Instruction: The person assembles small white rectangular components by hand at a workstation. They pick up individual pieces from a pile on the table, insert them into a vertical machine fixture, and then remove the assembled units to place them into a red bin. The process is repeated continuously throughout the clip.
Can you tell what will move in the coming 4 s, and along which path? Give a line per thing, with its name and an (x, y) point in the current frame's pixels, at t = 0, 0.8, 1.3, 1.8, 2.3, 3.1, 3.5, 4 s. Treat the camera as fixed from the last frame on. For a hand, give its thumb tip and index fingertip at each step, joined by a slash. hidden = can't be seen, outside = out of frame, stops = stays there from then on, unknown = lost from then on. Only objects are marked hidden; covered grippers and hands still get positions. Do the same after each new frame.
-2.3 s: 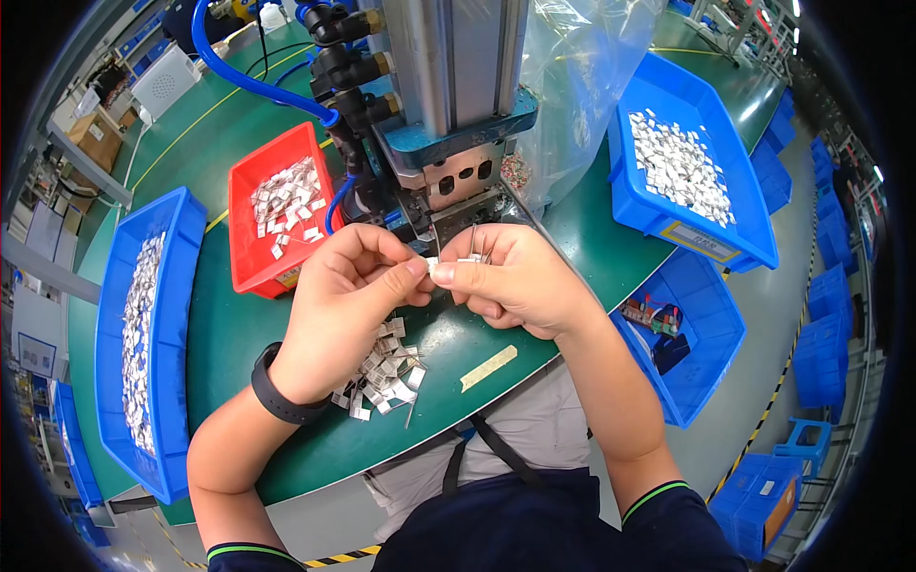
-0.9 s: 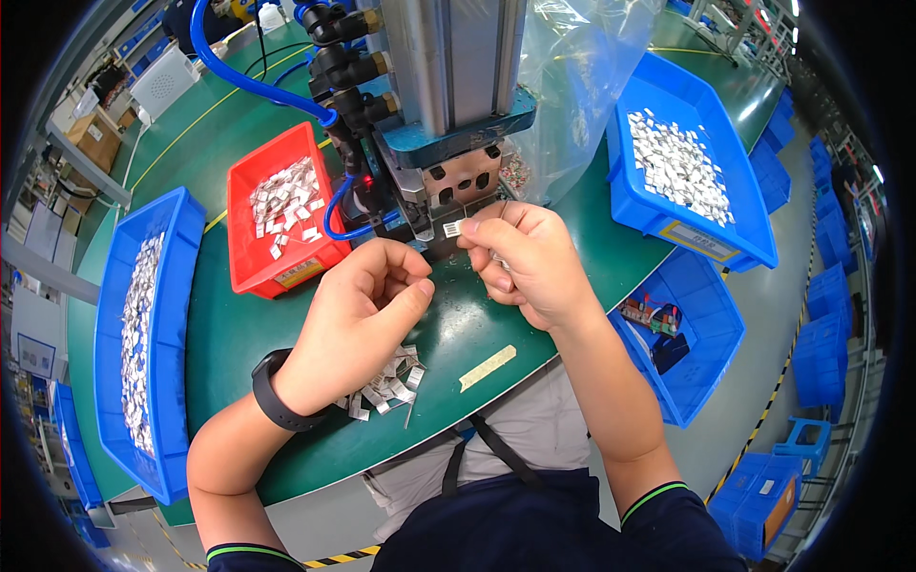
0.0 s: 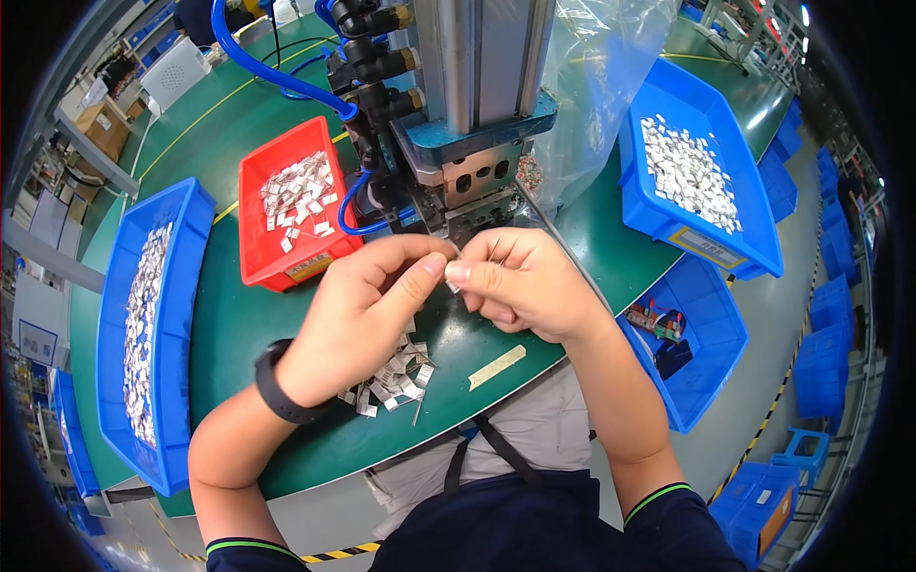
white rectangular component with wire leads: hidden hidden (450, 283) (488, 240) (491, 220) (497, 234) (503, 253) (473, 264)
left hand: (444, 271)/(446, 262) (415, 323)/(407, 314) (441, 283)/(439, 268) (475, 366)/(479, 345) (466, 395)/(490, 365) (387, 332)/(393, 308) (389, 312)/(396, 292) (434, 296)/(446, 275)
right hand: (458, 268)/(466, 283) (460, 271)/(476, 274) (454, 281)/(468, 290) (496, 229)/(498, 249) (501, 210)/(502, 232) (505, 229)/(507, 238) (506, 232)/(512, 234) (483, 256)/(486, 258)

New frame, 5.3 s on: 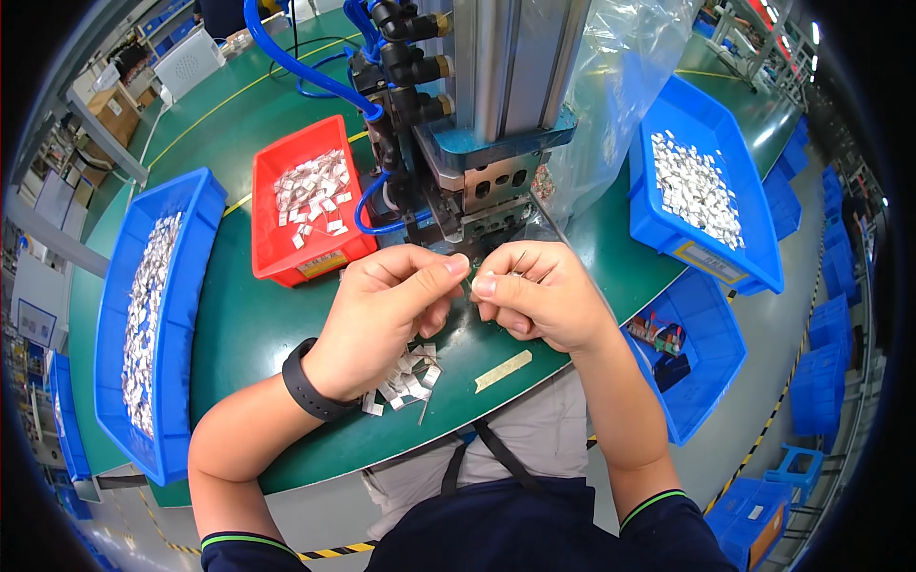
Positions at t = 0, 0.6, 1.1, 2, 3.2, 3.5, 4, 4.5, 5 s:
white rectangular component with wire leads: (475, 287) (507, 229) (503, 224) (481, 271) hidden hidden hidden hidden hidden
white rectangular component with wire leads: hidden hidden hidden (438, 316) (480, 308) (515, 260) (512, 224) (507, 225) (503, 262)
left hand: (452, 263)/(456, 279) (463, 309)/(467, 287) (455, 313)/(468, 285) (444, 254)/(468, 262) (464, 281)/(476, 294) (510, 381)/(511, 363) (499, 421)/(524, 401) (488, 420)/(514, 395) (420, 373)/(432, 333)
right hand: (479, 281)/(481, 290) (513, 223)/(515, 245) (510, 219)/(513, 241) (484, 265)/(486, 274) (491, 302)/(490, 311) (527, 248)/(533, 271) (524, 214)/(532, 242) (518, 218)/(527, 239) (514, 255)/(518, 263)

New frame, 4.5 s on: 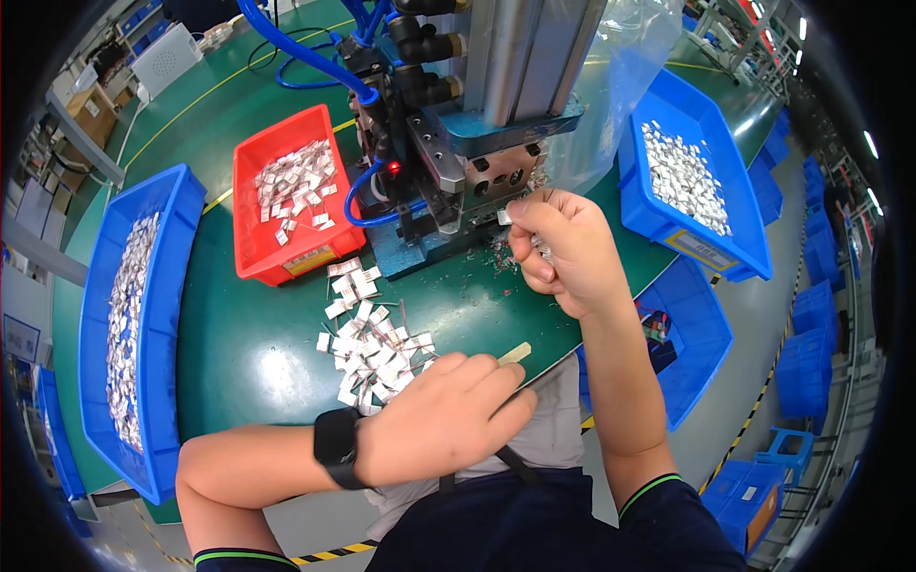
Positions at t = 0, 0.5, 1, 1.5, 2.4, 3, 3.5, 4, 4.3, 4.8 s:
white rectangular component with wire leads: (504, 216) (500, 254) (492, 282) (513, 269) stops
white rectangular component with wire leads: hidden hidden (451, 275) (446, 263) (459, 274) (518, 236) (506, 217) (506, 217) (501, 259) hidden
left hand: (490, 416)/(516, 389) (417, 371)/(428, 329) (447, 285)/(436, 272) (448, 265)/(449, 255) (460, 273)/(461, 263) (447, 332)/(458, 317) (452, 340)/(465, 326) (453, 337)/(465, 325) (473, 296)/(467, 276) (481, 316)/(479, 298)
right hand: (516, 208)/(525, 230) (513, 246)/(516, 254) (512, 255)/(527, 240) (533, 236)/(518, 218) (497, 295)/(490, 309) (525, 228)/(526, 249) (515, 212)/(511, 228) (514, 211)/(512, 229) (506, 255)/(505, 268) (594, 251)/(588, 260)

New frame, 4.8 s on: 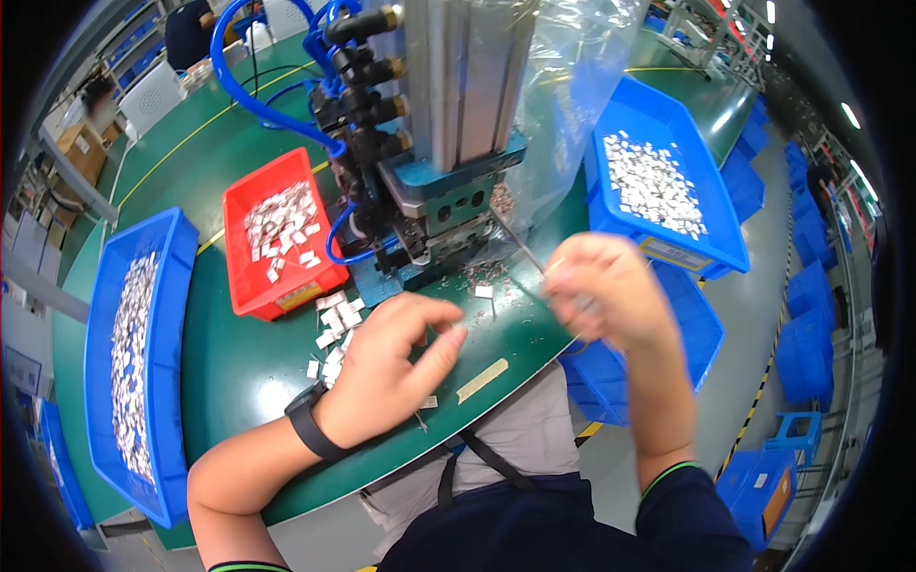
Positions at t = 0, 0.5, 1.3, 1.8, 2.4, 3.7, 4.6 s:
white rectangular component with wire leads: (484, 290) (484, 290) hidden hidden (462, 312) (465, 259) (468, 242)
left hand: (457, 337)/(455, 320) (460, 368)/(467, 353) (452, 354)/(453, 345) (450, 324)/(438, 296) (440, 337)/(436, 328) (401, 385)/(400, 371) (431, 317)/(420, 306)
right hand: (558, 268)/(554, 277) (652, 194)/(660, 174) (479, 297)/(491, 290) (460, 293)/(452, 280) (464, 319)/(448, 297) (467, 249)/(475, 273) (469, 233)/(477, 256)

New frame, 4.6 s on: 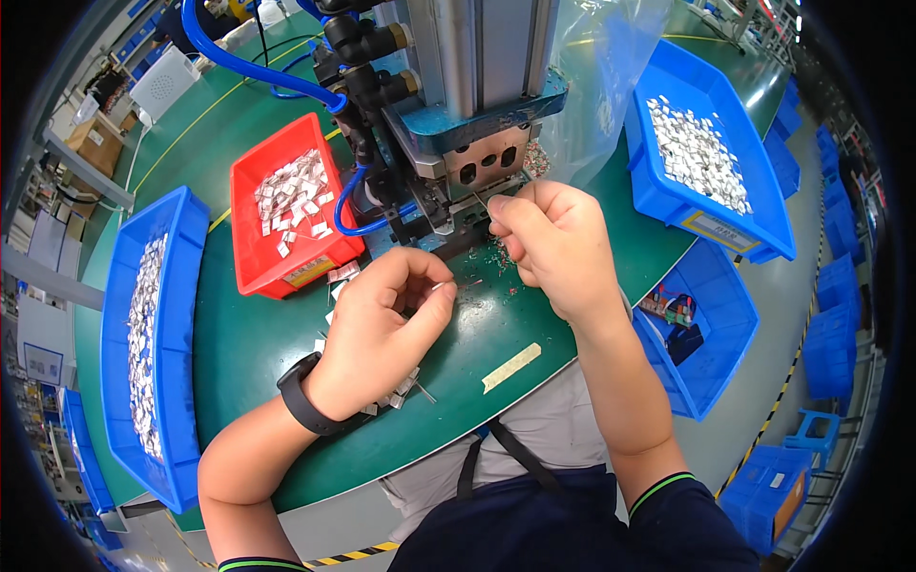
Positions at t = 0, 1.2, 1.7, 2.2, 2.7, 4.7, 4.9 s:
white rectangular component with wire leads: hidden (453, 268) (479, 246) (471, 224) (482, 238) hidden hidden
left hand: (452, 295)/(440, 284) (433, 263)/(429, 251) (427, 261)/(443, 263) (437, 266)/(444, 271) (408, 331)/(396, 317) (446, 269)/(458, 273) (438, 263)/(457, 260)
right hand: (494, 200)/(504, 226) (460, 274)/(459, 284) (487, 241)/(491, 259) (483, 215)/(488, 241) (492, 224)/(492, 237) (480, 287)/(477, 302) (482, 279)/(479, 292)

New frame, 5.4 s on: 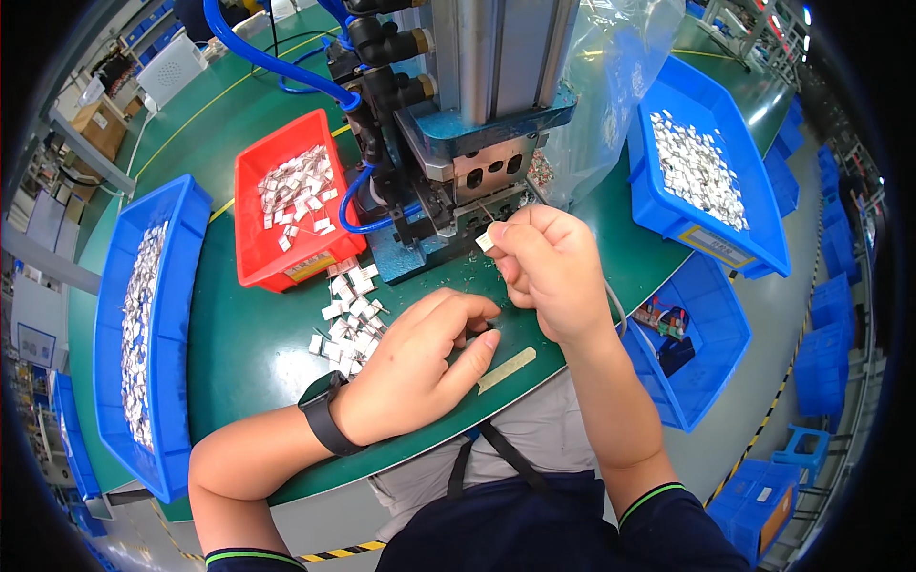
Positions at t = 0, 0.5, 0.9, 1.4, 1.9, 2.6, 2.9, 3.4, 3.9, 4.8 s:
white rectangular component with wire leads: (487, 240) (481, 231) (478, 230) (471, 279) (460, 288) hidden hidden hidden hidden hidden
white rectangular component with wire leads: hidden hidden hidden hidden hidden hidden hidden (455, 291) (489, 227) (493, 233)
left hand: (493, 344)/(493, 315) (495, 346)/(491, 322) (493, 346)/(493, 320) (449, 279)/(455, 272) (446, 276)/(452, 272) (403, 331)/(404, 315) (397, 326)/(406, 300) (432, 267)/(435, 258) (413, 378)/(421, 354) (445, 330)/(438, 312)
right hand: (498, 224)/(500, 250) (495, 217)/(493, 245) (492, 217)/(490, 244) (478, 271)/(485, 282) (462, 281)/(473, 290) (466, 281)/(469, 270) (461, 285)/(465, 270) (460, 285)/(462, 292) (499, 219)/(496, 238) (503, 220)/(499, 233)

